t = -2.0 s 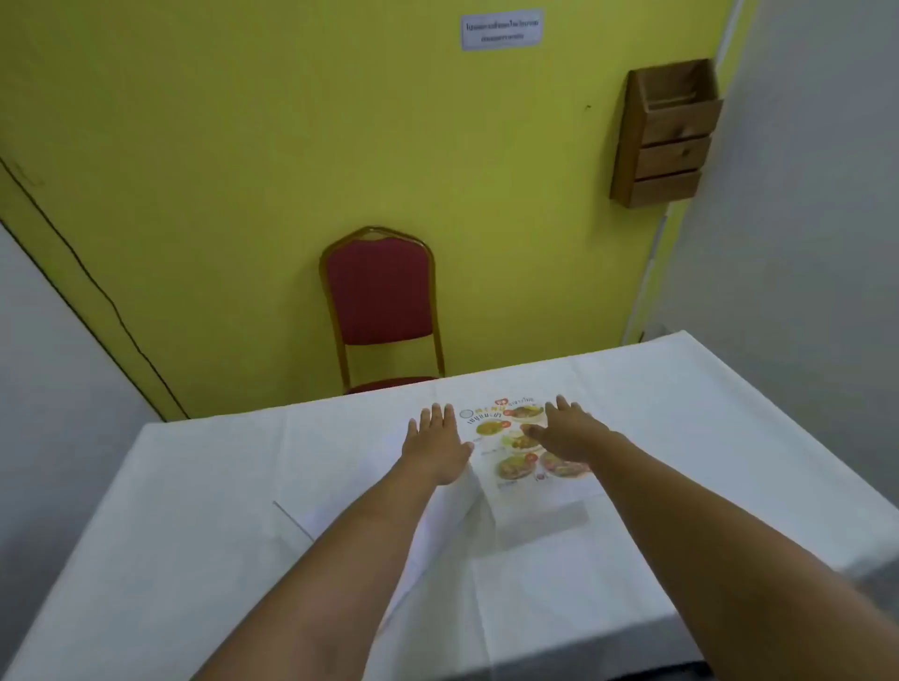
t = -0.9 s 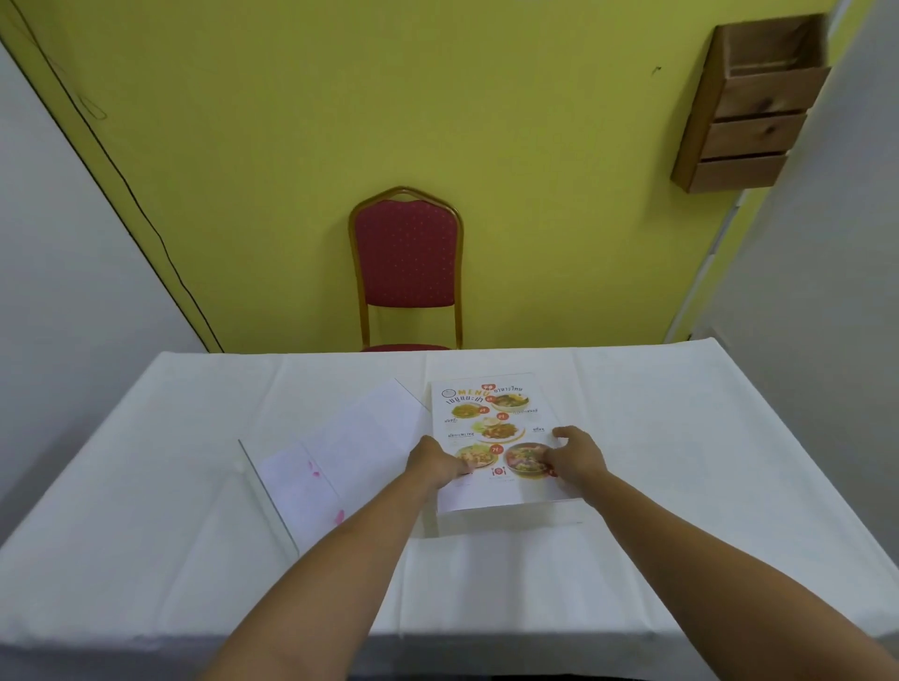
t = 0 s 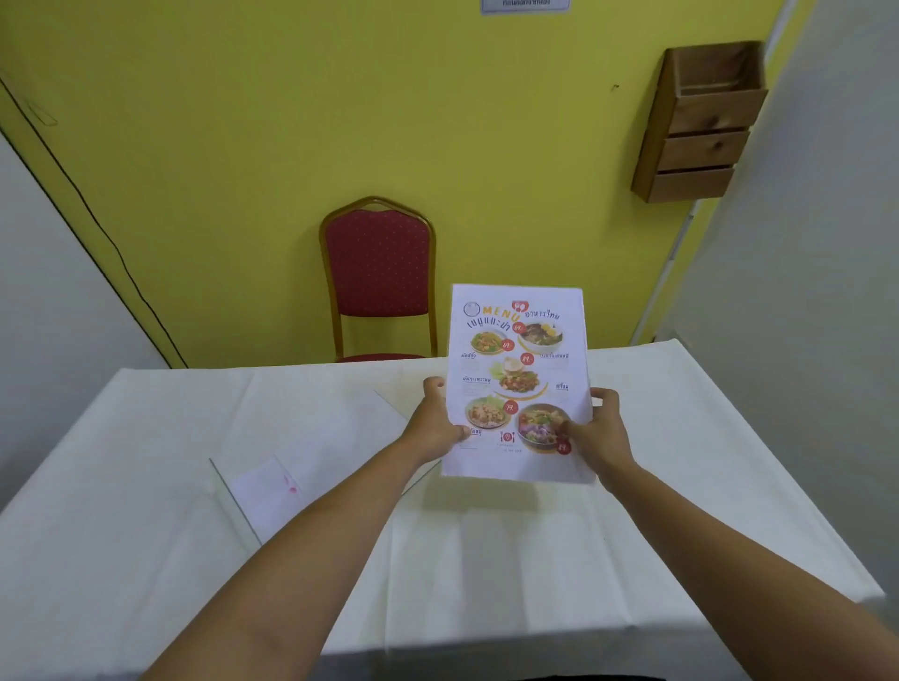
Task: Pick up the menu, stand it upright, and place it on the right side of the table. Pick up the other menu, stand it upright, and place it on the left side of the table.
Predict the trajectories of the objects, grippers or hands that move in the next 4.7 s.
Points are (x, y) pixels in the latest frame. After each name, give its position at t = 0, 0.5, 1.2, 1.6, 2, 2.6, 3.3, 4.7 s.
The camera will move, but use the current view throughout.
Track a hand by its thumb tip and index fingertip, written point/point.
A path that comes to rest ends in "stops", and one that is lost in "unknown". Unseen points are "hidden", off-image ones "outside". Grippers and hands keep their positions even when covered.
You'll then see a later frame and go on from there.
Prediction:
Thai food menu in acrylic stand: (518, 382) (535, 387) (541, 406) stops
Chinese food menu in acrylic stand: (320, 461) (320, 461) (320, 461) (320, 461) (320, 461) (320, 461) (314, 475) (283, 344)
left hand: (468, 428)/(443, 384) (481, 436)/(458, 395) (477, 452)/(455, 407) (464, 461)/(450, 415) (395, 454)/(388, 427) (318, 439)/(297, 424) (300, 415)/(282, 433) (290, 294)/(265, 266)
right hand: (557, 418)/(587, 397) (569, 438)/(600, 412) (569, 461)/(599, 432) (566, 491)/(599, 459) (487, 516)/(532, 490) (345, 510)/(387, 475) (340, 507)/(399, 482) (333, 381)/(334, 350)

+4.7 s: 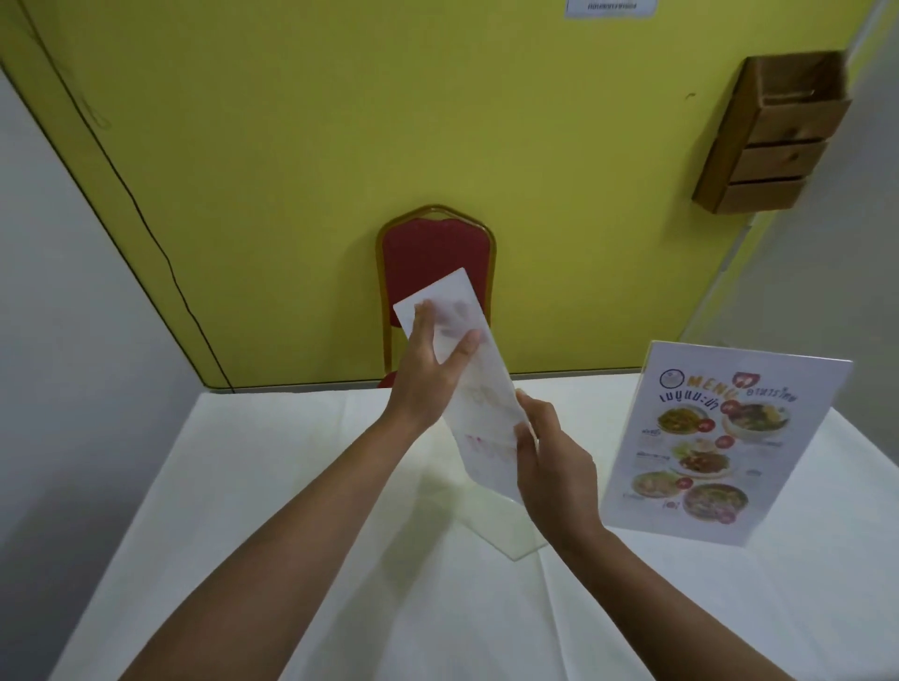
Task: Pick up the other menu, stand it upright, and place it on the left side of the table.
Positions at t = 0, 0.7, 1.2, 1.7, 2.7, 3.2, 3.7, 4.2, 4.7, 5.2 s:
Chinese food menu in acrylic stand: (472, 386) (436, 399) (414, 416) (412, 414) (481, 440) (479, 435) (474, 436) (435, 425) (287, 384) (229, 387)
left hand: (477, 331)/(428, 296) (438, 359)/(422, 325) (377, 363)/(380, 354) (370, 377)/(351, 353) (442, 451)/(408, 414) (453, 487)/(417, 453) (452, 490)/(420, 482) (409, 480)/(381, 479) (263, 446)/(235, 448) (211, 447)/(175, 444)
right hand: (524, 427)/(519, 391) (428, 469)/(438, 420) (421, 409)/(475, 383) (424, 418)/(473, 392) (514, 462)/(546, 435) (508, 492)/(536, 462) (515, 497)/(536, 478) (473, 474)/(494, 449) (329, 418)/(352, 394) (273, 412)/(294, 388)

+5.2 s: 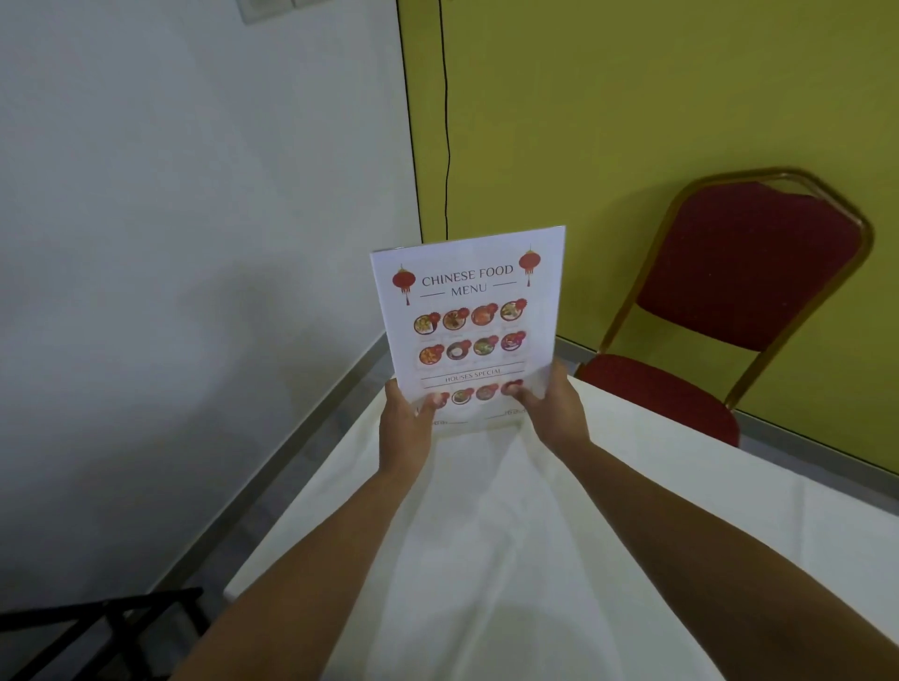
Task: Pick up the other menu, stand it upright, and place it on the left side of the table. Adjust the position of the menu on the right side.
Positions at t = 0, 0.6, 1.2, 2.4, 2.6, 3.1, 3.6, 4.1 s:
left hand: (441, 396)/(412, 375) (441, 406)/(412, 387) (539, 552)/(491, 504) outside outside outside outside outside
right hand: (507, 386)/(535, 365) (520, 406)/(554, 380) (659, 604)/(682, 551) outside outside outside outside outside

